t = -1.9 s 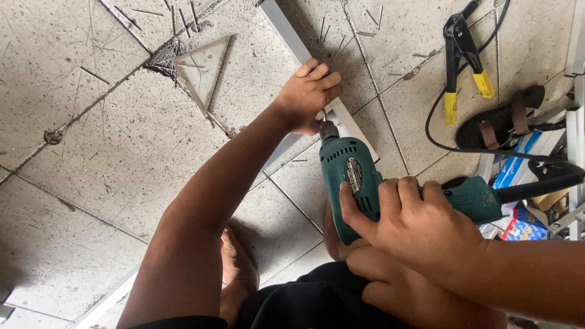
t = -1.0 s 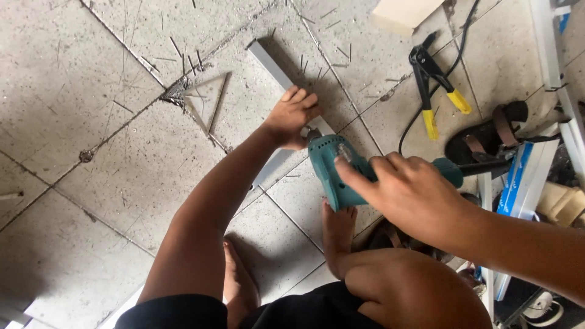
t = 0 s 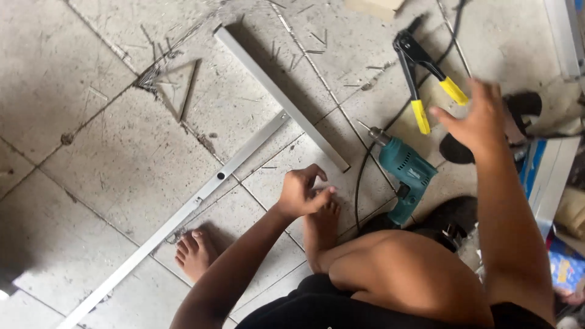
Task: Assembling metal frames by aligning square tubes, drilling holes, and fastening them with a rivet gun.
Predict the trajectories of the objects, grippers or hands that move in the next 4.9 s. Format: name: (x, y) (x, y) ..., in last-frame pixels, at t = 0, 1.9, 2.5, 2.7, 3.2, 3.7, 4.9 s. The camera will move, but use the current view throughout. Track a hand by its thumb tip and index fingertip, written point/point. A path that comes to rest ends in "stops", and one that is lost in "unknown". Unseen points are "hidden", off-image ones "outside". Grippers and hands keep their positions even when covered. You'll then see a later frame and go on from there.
black rivet gun with yellow handles: (421, 71) (310, 179) (294, 185) (293, 185) (347, 161) (319, 143) (314, 132)
aluminium frame with T-shaped end: (208, 189) (208, 189) (208, 189) (208, 189) (208, 189) (190, 183) (191, 182)
small metal rivet: hidden hidden (323, 155) (320, 158) (357, 148) hidden hidden
left hand: (332, 190)/(324, 182) (321, 172)/(315, 151) (319, 178)/(312, 162) (321, 178)/(313, 165) (351, 170)/(346, 147) (291, 137)/(277, 113) (282, 106)/(311, 113)
right hand: (435, 110)/(468, 80) outside (325, 152)/(317, 143) (323, 157)/(317, 149) (320, 199)/(319, 162) (322, 159)/(326, 176) (319, 159)/(336, 160)

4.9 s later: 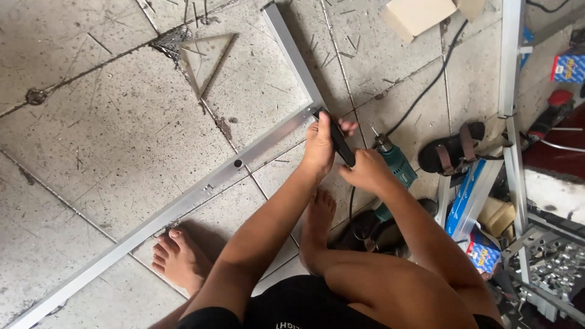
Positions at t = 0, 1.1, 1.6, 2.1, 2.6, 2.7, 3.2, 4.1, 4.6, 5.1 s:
black rivet gun with yellow handles: (338, 142) (344, 146) (346, 146) (339, 144) (437, 114) (433, 100) (417, 108) hidden hidden hidden
aluminium frame with T-shaped end: (219, 177) (219, 177) (219, 177) (219, 177) (219, 177) (219, 177) (248, 188) outside hidden hidden
left hand: (322, 114)/(342, 123) (320, 113)/(338, 129) (317, 113)/(340, 127) (310, 113)/(333, 123) (419, 156)/(401, 122) (359, 151)/(347, 117) (233, 235)/(241, 195) unknown
right hand: (340, 168)/(356, 170) (351, 182)/(364, 181) (354, 178)/(361, 174) (347, 171)/(357, 169) (439, 153)/(443, 155) (430, 139)/(436, 140) (315, 141)/(325, 114) (278, 72)/(248, 53) unknown

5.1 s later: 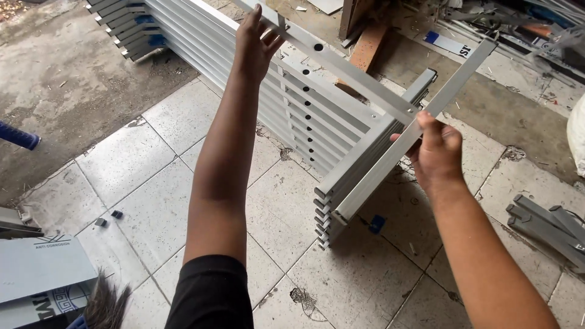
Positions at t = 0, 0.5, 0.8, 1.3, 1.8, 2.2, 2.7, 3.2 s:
aluminium frame with T-shaped end: (297, 36) (284, 44) (282, 44) (275, 35) (302, 22) (276, 24) (265, 26) (314, 27)
left hand: (256, 11)/(272, 9) (263, 32)/(257, 21) (261, 36)/(246, 30) (252, 25)/(245, 16) outside (242, 1)/(247, 3) (239, 11)/(233, 10) (251, 32)/(244, 26)
right hand: (423, 115)/(415, 122) (393, 114)/(386, 124) (388, 113)/(379, 122) (389, 97)/(382, 108) (401, 46)/(395, 66) (378, 77)/(366, 91) (376, 79)/(369, 89) (404, 64)/(411, 74)

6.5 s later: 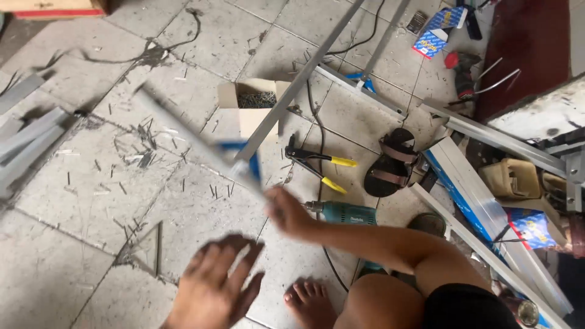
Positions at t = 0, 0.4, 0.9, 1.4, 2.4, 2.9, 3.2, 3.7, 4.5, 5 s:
long aluminium tube frame with blue bracket: (288, 96) (214, 162) (197, 221) (220, 267) outside outside outside outside (237, 283) outside
short aluminium crossbar tube: hidden hidden hidden hidden hidden hidden hidden outside (275, 212) (237, 222)
left hand: (259, 273)/(256, 245) (201, 246)/(183, 244) (290, 306)/(300, 287) outside outside (133, 314)/(116, 297) (62, 278)/(32, 274) outside (247, 298)/(232, 268) (254, 252)/(240, 250)
right hand: (271, 208)/(268, 198) outside (217, 216)/(177, 203) (223, 250)/(208, 246) (226, 243)/(198, 235) (232, 259)/(218, 250) (245, 251)/(235, 240) (279, 236)/(274, 229) (292, 243)/(293, 230) (276, 238)/(262, 223)

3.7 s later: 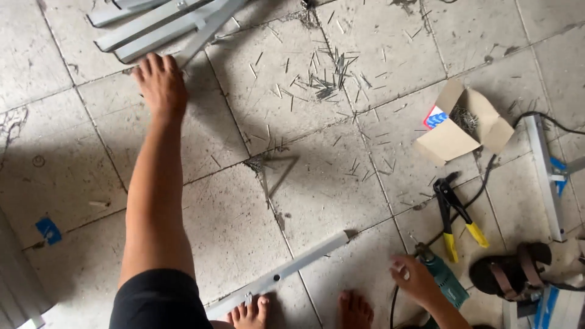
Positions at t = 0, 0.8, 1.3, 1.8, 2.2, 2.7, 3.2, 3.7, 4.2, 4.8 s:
teal electric drill: (442, 277) (442, 277) (442, 277) (442, 277) (442, 277) (442, 277) (442, 277) (499, 309) outside outside
long aluminium tube frame with blue bracket: (261, 286) (339, 272) (287, 310) (282, 321) (285, 322) (287, 312) (356, 275) (347, 289) (349, 291) (348, 285)
short aluminium crossbar tube: (208, 29) (416, 254) (388, 233) (394, 240) (389, 241) (392, 231) (407, 235) (417, 237) (423, 237) (425, 238)
left hand: (181, 73)/(171, 62) (343, 298)/(359, 268) (372, 266)/(367, 255) (363, 263)/(360, 253) (369, 261)/(366, 254) (372, 250)/(372, 235) (394, 245)/(410, 226) (405, 256)/(424, 231) (407, 253)/(428, 233) (407, 253)/(429, 233)
right hand: (394, 271)/(392, 259) (400, 289)/(409, 280) (397, 275)/(402, 255) (395, 272)/(404, 258) (399, 272)/(405, 258) (404, 265)/(409, 248) (510, 318)/(537, 315) outside/(493, 319) outside outside

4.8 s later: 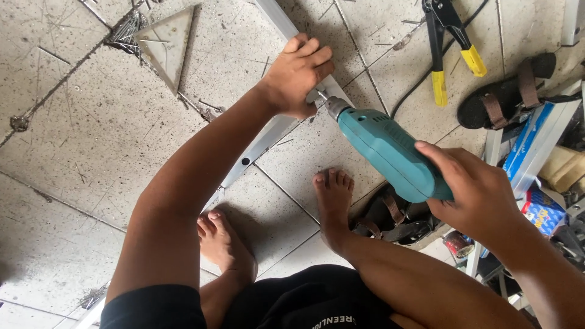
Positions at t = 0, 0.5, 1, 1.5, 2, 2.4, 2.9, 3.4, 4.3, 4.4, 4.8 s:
teal electric drill: (391, 154) (480, 167) (446, 157) (409, 134) (405, 135) (402, 144) (399, 172) (418, 154) (416, 165) stops
black rivet gun with yellow handles: (448, 38) (448, 38) (448, 38) (448, 38) (448, 38) (448, 38) (448, 38) (448, 38) (456, 56) (451, 92) (217, 185)
long aluminium tube frame with blue bracket: (243, 164) (331, 163) (309, 160) (285, 158) (285, 158) (280, 170) (272, 166) (293, 140) stops
short aluminium crossbar tube: (320, 75) (335, 71) (335, 80) (329, 81) (328, 80) (326, 85) (309, 82) (298, 77) stops
left hand: (310, 105)/(329, 69) (334, 104)/(349, 79) (325, 116)/(348, 82) (324, 121)/(342, 83) (325, 119)/(341, 80) (322, 122)/(338, 82) (316, 128)/(331, 91) (224, 129)/(229, 74) (251, 205)/(248, 173) (292, 199)/(278, 142) (246, 174)/(227, 176)
right hand: (428, 190)/(423, 143) (424, 175)/(416, 152) (404, 191)/(389, 154) (393, 187)/(365, 155) (394, 189)/(365, 156) (389, 186)/(364, 156) (437, 187)/(403, 148) (417, 174)/(410, 169) (422, 76)/(420, 61) (389, 104)/(374, 101) outside

